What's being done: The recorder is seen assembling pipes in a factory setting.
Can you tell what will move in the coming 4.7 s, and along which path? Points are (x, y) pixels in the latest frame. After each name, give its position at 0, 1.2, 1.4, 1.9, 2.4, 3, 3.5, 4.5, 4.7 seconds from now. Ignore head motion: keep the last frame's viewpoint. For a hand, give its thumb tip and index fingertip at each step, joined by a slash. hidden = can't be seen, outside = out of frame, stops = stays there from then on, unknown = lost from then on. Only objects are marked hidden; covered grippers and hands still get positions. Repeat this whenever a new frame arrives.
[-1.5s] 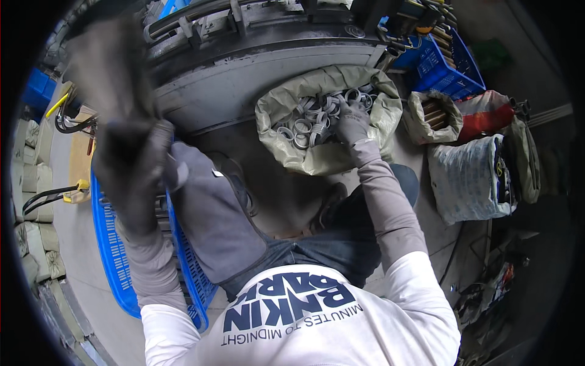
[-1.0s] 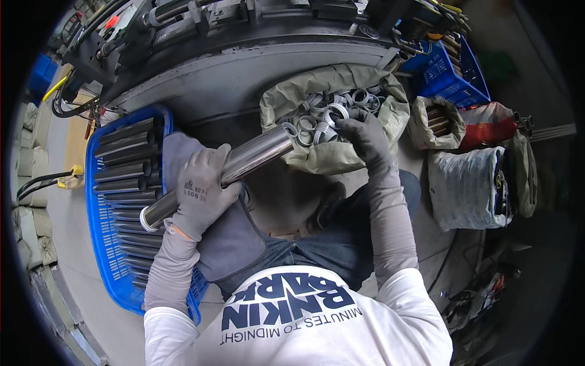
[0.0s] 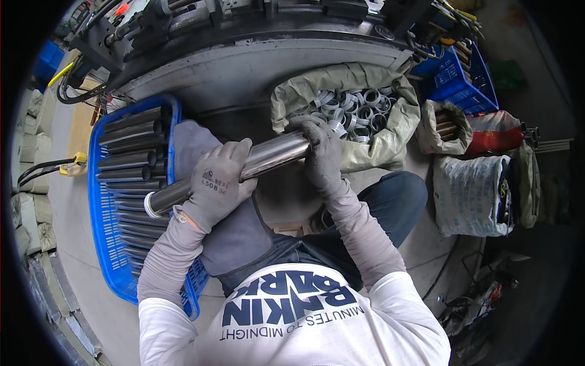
steel pipe: (229, 171) (223, 165) (219, 164) outside outside outside outside hidden hidden
gray plastic ring: (309, 143) (297, 127) (294, 126) outside outside outside outside hidden hidden
gray plastic ring: hidden (360, 113) (348, 120) (333, 131) (339, 124) (353, 130) (330, 138) hidden hidden
left hand: (248, 182)/(247, 144) (227, 181)/(222, 147) (223, 178)/(220, 142) (230, 17)/outside outside (146, 123)/(146, 105) (148, 187)/(148, 180) (249, 185)/(246, 157) (266, 192)/(265, 162)
right hand: (300, 136)/(294, 123) (368, 118)/(363, 97) (359, 120)/(351, 105) (331, 152)/(332, 133) (343, 121)/(334, 108) (359, 121)/(343, 109) (328, 130)/(318, 118) (280, 139)/(273, 137) (284, 139)/(280, 136)

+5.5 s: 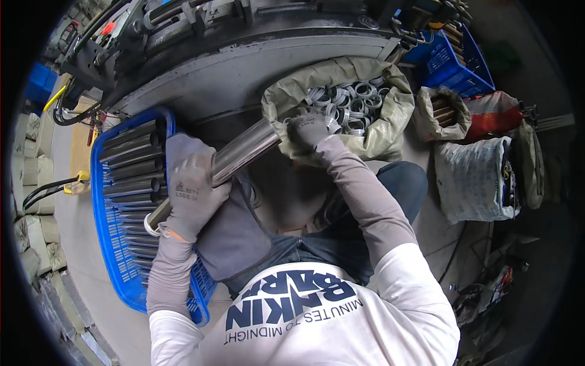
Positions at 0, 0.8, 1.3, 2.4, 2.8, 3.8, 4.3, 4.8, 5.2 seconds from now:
steel pipe: (215, 171) (214, 175) (214, 178) (209, 172) (213, 150) outside (160, 19) (160, 19) hidden
gray plastic ring: (151, 225) (151, 217) (148, 215) (149, 220) (142, 206) (146, 27) hidden hidden hidden
gray plastic ring: hidden (291, 136) hidden (277, 127) (284, 109) outside outside outside hidden
gray plastic ring: hidden hidden hidden (332, 112) (341, 118) (330, 131) (341, 119) (317, 136) (296, 143)
left hand: (221, 181)/(214, 151) (234, 181)/(228, 155) (232, 187)/(227, 160) (221, 185)/(213, 153) (217, 168)/(213, 129) (223, 0)/outside (146, 238)/(142, 225) (177, 267)/(174, 259) (176, 217)/(155, 188)
right hand: (292, 133)/(292, 122) (291, 129)/(278, 115) (280, 128)/(273, 127) (337, 115)/(330, 111) (335, 121)/(334, 99) (320, 154)/(323, 131) (342, 127)/(335, 109) (313, 141)/(307, 124) (299, 125)/(280, 129)

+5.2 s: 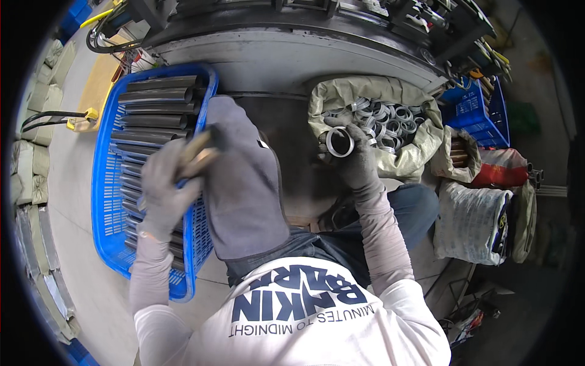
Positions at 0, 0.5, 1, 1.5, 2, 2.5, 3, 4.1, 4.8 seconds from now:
steel pipe: (186, 165) (261, 159) (262, 141) (230, 31) (271, 150) (272, 151) (272, 153) (260, 145) (283, 79)
gray plastic ring: (340, 142) (340, 150) (296, 143) (245, 136) (177, 178) (180, 178) (181, 175) (175, 184) (164, 92)
gray plastic ring: hidden hidden hidden hidden hidden (364, 136) (350, 142) (345, 117) (382, 89)
left hand: (194, 184)/(182, 147) (286, 175)/(293, 135) (305, 194)/(307, 162) (256, 70)/(249, 38) (277, 162)/(280, 132) (277, 164)/(282, 132) (280, 167)/(285, 136) (260, 160)/(260, 129) (272, 98)/(290, 57)
right hand: (349, 126)/(327, 124) (337, 139)/(327, 128) (332, 139)/(334, 129) (350, 131)/(354, 113) (357, 134)/(360, 116) (381, 134)/(359, 112) (349, 132)/(342, 121) (345, 133)/(348, 114) (409, 134)/(388, 121)

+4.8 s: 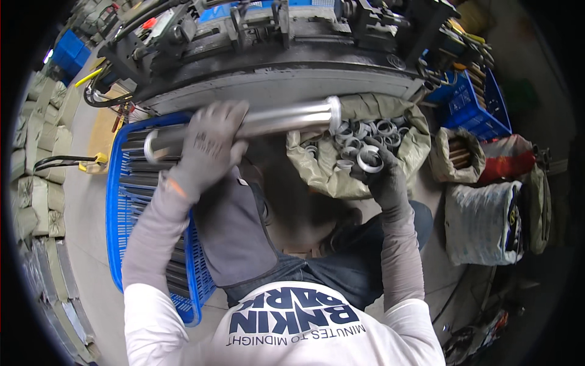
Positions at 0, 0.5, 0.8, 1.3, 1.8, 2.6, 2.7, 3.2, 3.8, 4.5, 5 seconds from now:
steel pipe: (241, 124) (262, 2) (263, 11) (257, 11) stops
steel pipe: hidden hidden hidden hidden (170, 282) (230, 199) (229, 199) (223, 199) (234, 154) (233, 186) (231, 189)
gray plastic ring: (151, 146) (190, 19) (192, 28) stops
gray plastic ring: (334, 114) (336, 2) (336, 10) (328, 8) stops
gray plastic ring: (370, 159) (365, 157) (362, 157) (382, 157) (358, 157) (306, 181) (306, 181) hidden hidden (163, 220) (164, 223)
left hand: (240, 140)/(247, 101) (259, 6)/outside (266, 18)/(269, 2) (154, 193)/(151, 181) (180, 262)/(174, 249) (271, 202)/(264, 183) (271, 202)/(263, 183) (269, 202)/(262, 182) (220, 176)/(225, 157) (252, 193)/(246, 169) (249, 198)/(242, 170)
right hand: (386, 150)/(366, 140) (375, 152)/(363, 140) (364, 153)/(356, 144) (372, 162)/(374, 143) (357, 152)/(349, 142) (299, 174)/(293, 165) (300, 171)/(292, 164) (295, 165)/(287, 165) (321, 154)/(320, 147) (342, 159)/(353, 146) (353, 143)/(359, 140)

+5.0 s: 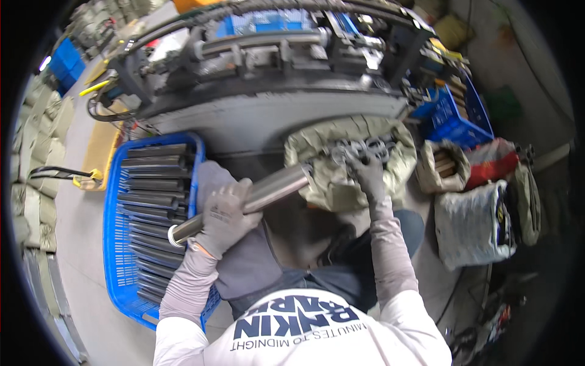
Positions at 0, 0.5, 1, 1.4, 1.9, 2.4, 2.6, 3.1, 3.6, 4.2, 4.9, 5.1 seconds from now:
steel pipe: (240, 204) (247, 204) (248, 202) (250, 204) (249, 207) (242, 203) (244, 202) (245, 201) (241, 203) (260, 39) (247, 45) (247, 45)
gray plastic ring: (175, 236) (181, 235) (181, 234) (181, 232) (179, 230) (173, 240) (176, 239) (176, 237) (170, 237) (186, 55) (195, 54) (195, 54)
gray plastic ring: hidden (339, 167) (331, 171) (320, 178) (314, 184) (306, 170) (308, 170) (310, 171) (310, 171) (331, 35) (322, 40) (322, 40)
gray plastic ring: hidden hidden hidden hidden hidden hidden hidden hidden (341, 157) (333, 176) (340, 170) hidden
left hand: (257, 213)/(251, 187) (257, 216)/(253, 188) (259, 212)/(256, 188) (261, 214)/(258, 187) (265, 215)/(262, 189) (247, 216)/(246, 187) (248, 215)/(245, 188) (248, 214)/(246, 188) (245, 214)/(244, 186) (264, 43)/(266, 30) (224, 151)/(221, 131) (175, 216)/(167, 205)
right hand: (347, 162)/(351, 160) (337, 183)/(343, 146) (331, 184)/(330, 152) (328, 180)/(313, 162) (314, 170)/(306, 167) (323, 161)/(325, 148) (323, 181)/(323, 167) (329, 177)/(330, 165) (345, 162)/(339, 143) (332, 182)/(332, 167) (338, 181)/(341, 163) (347, 176)/(350, 160)

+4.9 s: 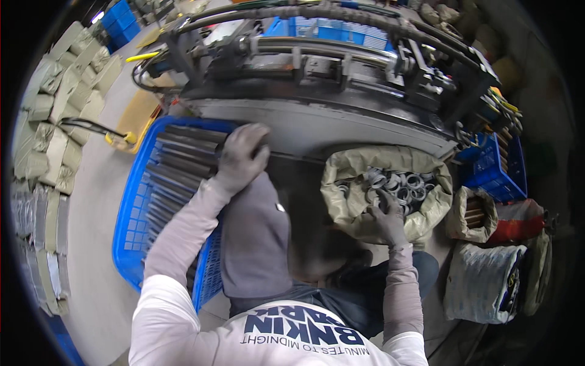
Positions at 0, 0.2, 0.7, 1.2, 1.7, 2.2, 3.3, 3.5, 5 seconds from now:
left hand: (267, 154)/(267, 133) (200, 203)/(194, 189) (131, 287)/(121, 284) (174, 254)/(165, 242) (191, 242)/(189, 232) (172, 249)/(164, 237) (109, 364)/outside (116, 322)/(109, 326) (74, 302)/(70, 292)
right hand: (370, 209)/(379, 192) (380, 205)/(387, 189) (366, 197)/(372, 181) (383, 194)/(389, 183) (385, 201)/(388, 191) (375, 201)/(381, 183) (336, 125)/(338, 116) (412, 78)/(413, 70) (393, 161)/(392, 156)

